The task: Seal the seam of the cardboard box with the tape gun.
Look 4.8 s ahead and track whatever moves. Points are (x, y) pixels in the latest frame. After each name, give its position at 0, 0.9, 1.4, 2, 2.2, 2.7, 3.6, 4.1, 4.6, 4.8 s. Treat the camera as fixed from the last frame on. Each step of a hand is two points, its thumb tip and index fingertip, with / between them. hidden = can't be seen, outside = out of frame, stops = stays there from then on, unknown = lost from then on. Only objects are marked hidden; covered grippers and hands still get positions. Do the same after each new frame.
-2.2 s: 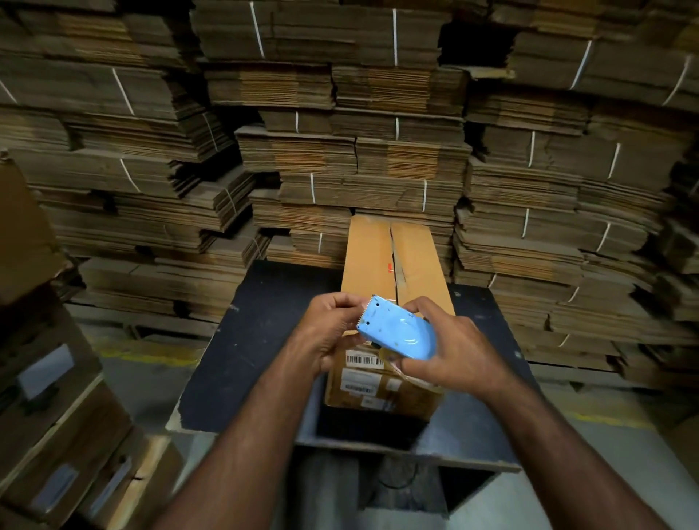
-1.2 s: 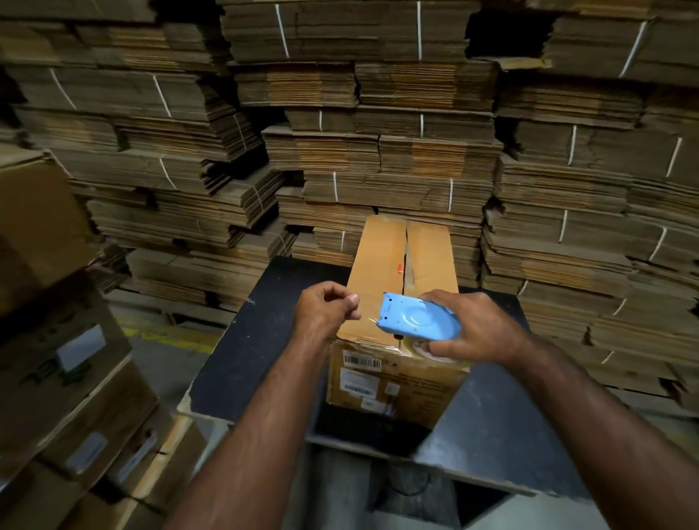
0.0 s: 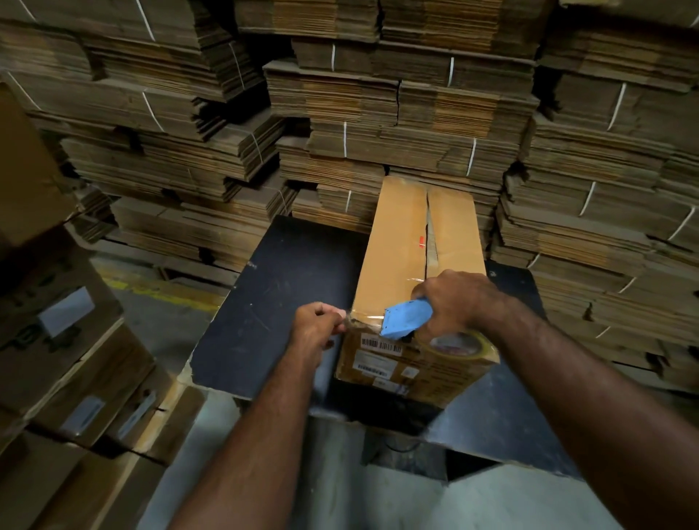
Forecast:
blue tape gun with clear tape roll: (428, 326) (424, 325) (423, 326) (456, 324) (447, 325) (457, 319) (461, 322) (505, 329) (497, 336) (504, 339)
left hand: (342, 316)/(343, 314) (355, 335)/(356, 299) (357, 335)/(370, 311) (350, 329)/(361, 300) (356, 320)/(363, 294) (367, 342)/(384, 305) (393, 344)/(409, 302) (392, 340)/(406, 307) (425, 350)/(436, 310) (415, 351)/(435, 312)
right hand: (415, 338)/(413, 308) (410, 337)/(410, 305) (407, 335)/(406, 304) (443, 330)/(418, 293) (433, 332)/(412, 298) (447, 330)/(421, 291) (447, 326)/(427, 295) (495, 335)/(467, 296) (484, 336)/(463, 297) (493, 340)/(470, 298)

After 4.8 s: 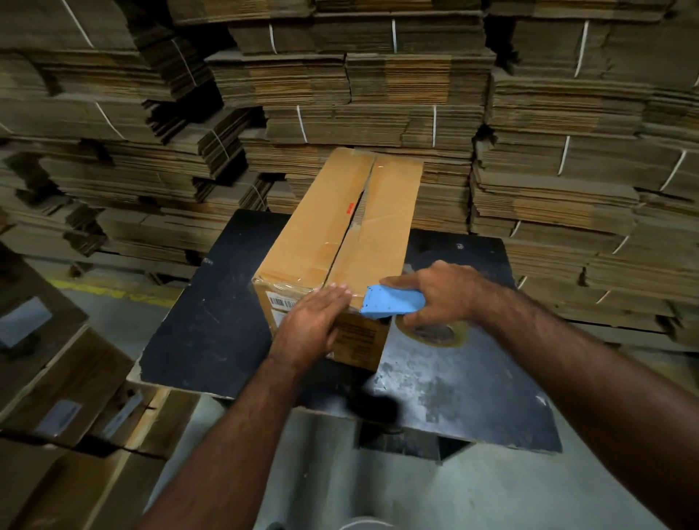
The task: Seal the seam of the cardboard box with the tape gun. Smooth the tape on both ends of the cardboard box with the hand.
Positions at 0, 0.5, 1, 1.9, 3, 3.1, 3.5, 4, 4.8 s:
blue tape gun with clear tape roll: (412, 310) (437, 321) (460, 330) (442, 329) (483, 354) (496, 361) (488, 381) (477, 379) (458, 375)
left hand: (333, 331)/(349, 289) (364, 328)/(379, 281) (364, 333)/(380, 285) (372, 339)/(392, 295) (371, 338)/(393, 293) (368, 338)/(392, 294) (367, 338)/(393, 292) (344, 308)/(351, 278) (252, 287)/(255, 292)
right hand: (397, 313)/(379, 271) (422, 325)/(402, 282) (445, 334)/(429, 287) (423, 333)/(409, 299) (474, 362)/(488, 352) (475, 384)/(490, 365) (464, 395)/(482, 364) (406, 289)/(408, 274) (254, 262)/(267, 251)

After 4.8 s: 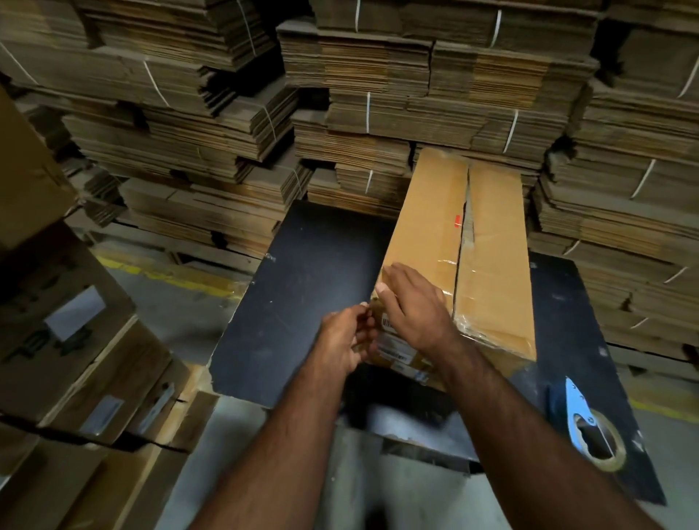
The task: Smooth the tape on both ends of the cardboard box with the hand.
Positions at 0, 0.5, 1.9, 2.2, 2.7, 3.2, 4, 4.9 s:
left hand: (367, 308)/(374, 315) (365, 297)/(353, 305) (395, 299)/(403, 267) (390, 308)/(394, 272) (376, 315)/(397, 283) (400, 320)/(415, 287) (441, 320)/(429, 283) (468, 330)/(474, 301)
right hand: (384, 284)/(386, 268) (377, 299)/(386, 270) (399, 321)/(401, 280) (399, 314)/(406, 277) (419, 355)/(422, 295) (428, 338)/(445, 299) (465, 331)/(491, 303) (489, 337)/(504, 307)

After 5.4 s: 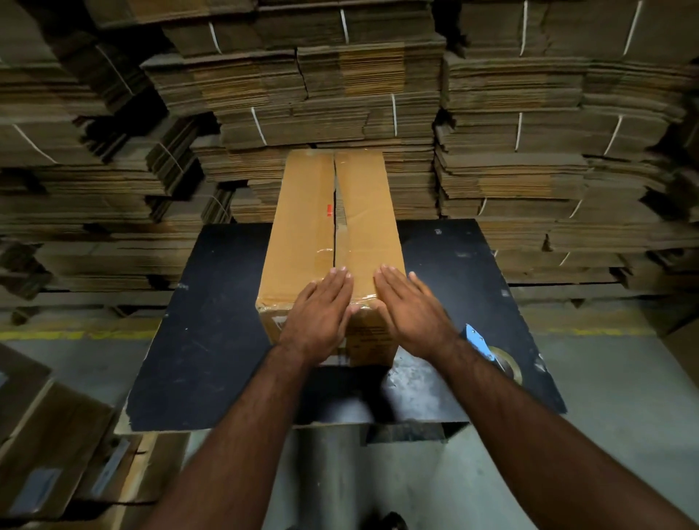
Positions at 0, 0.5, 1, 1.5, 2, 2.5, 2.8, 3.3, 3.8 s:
long brown cardboard box with labels: (331, 254) (335, 256) (338, 252) (338, 252) (338, 252) (338, 252) (333, 253) (339, 271) (353, 284)
left hand: (354, 303)/(350, 271) (358, 314)/(362, 281) (374, 318)/(380, 283) (360, 327)/(393, 287) (363, 320)/(394, 284) (356, 328)/(392, 289) (312, 283)/(307, 252) (288, 317)/(283, 293) (297, 336)/(277, 313)
right hand: (374, 300)/(378, 271) (386, 310)/(385, 286) (399, 317)/(399, 293) (385, 345)/(411, 295) (411, 309)/(417, 284) (428, 280)/(415, 279) (405, 272)/(411, 264) (402, 313)/(412, 288) (418, 329)/(424, 301)

